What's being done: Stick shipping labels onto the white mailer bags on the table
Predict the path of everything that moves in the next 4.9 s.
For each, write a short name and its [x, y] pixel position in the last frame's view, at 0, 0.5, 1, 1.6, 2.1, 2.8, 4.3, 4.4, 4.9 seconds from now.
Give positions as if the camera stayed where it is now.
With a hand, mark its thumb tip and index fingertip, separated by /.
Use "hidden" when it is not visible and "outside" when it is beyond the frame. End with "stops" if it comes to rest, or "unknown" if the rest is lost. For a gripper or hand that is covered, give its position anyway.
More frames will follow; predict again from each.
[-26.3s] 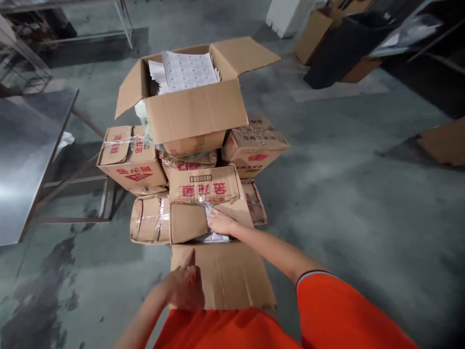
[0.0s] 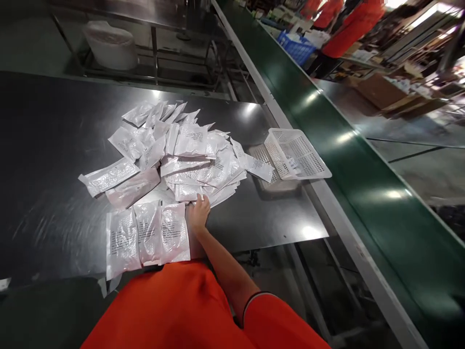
white mailer bag: [149, 233] [149, 233] [149, 233] [142, 230] [125, 235] stops
white mailer bag: [174, 233] [174, 233] [176, 232] [167, 238] [150, 226] [152, 236] stops
white mailer bag: hidden [201, 198] [239, 208] [192, 236] [178, 230] [178, 224] [180, 234] stops
white mailer bag: hidden hidden hidden hidden hidden [216, 234] [201, 231] stops
white mailer bag: hidden hidden hidden hidden hidden [226, 198] [220, 241] stops
white mailer bag: hidden hidden hidden hidden hidden [227, 171] [228, 170] [229, 172] [245, 238]
right hand: [193, 208]/[196, 197] [196, 193]/[189, 187] [252, 229]/[247, 220] [188, 256]/[189, 235] [184, 224]/[189, 210] [224, 255]/[215, 248] [234, 176]/[230, 177] [237, 174]/[234, 176] [256, 227]/[254, 231]

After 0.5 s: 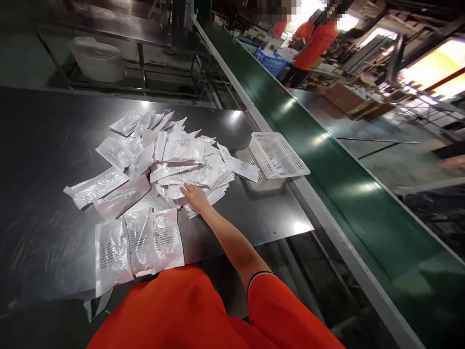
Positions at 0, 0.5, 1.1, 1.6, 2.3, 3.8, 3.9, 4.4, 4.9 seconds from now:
white mailer bag: [141, 240] [141, 240] [133, 237] [115, 244] stops
white mailer bag: [167, 238] [169, 236] [159, 244] [142, 233] [144, 243] stops
white mailer bag: [192, 201] [227, 208] [185, 240] [170, 234] [170, 228] [173, 238] stops
white mailer bag: hidden hidden hidden hidden [208, 236] [194, 234] [195, 233] [197, 236] [199, 242]
white mailer bag: hidden hidden hidden hidden [216, 200] [214, 243] [214, 241] [213, 240] [210, 234]
white mailer bag: hidden hidden hidden hidden [216, 174] [218, 173] [219, 174] [237, 237] [235, 230]
right hand: [187, 196]/[180, 191] [241, 227]/[236, 218] [182, 261]/[182, 239] [177, 229]/[181, 213] [217, 257]/[208, 250] [222, 178]/[219, 180] [226, 176]/[223, 178] [246, 226]/[245, 230] [210, 192]/[212, 200]

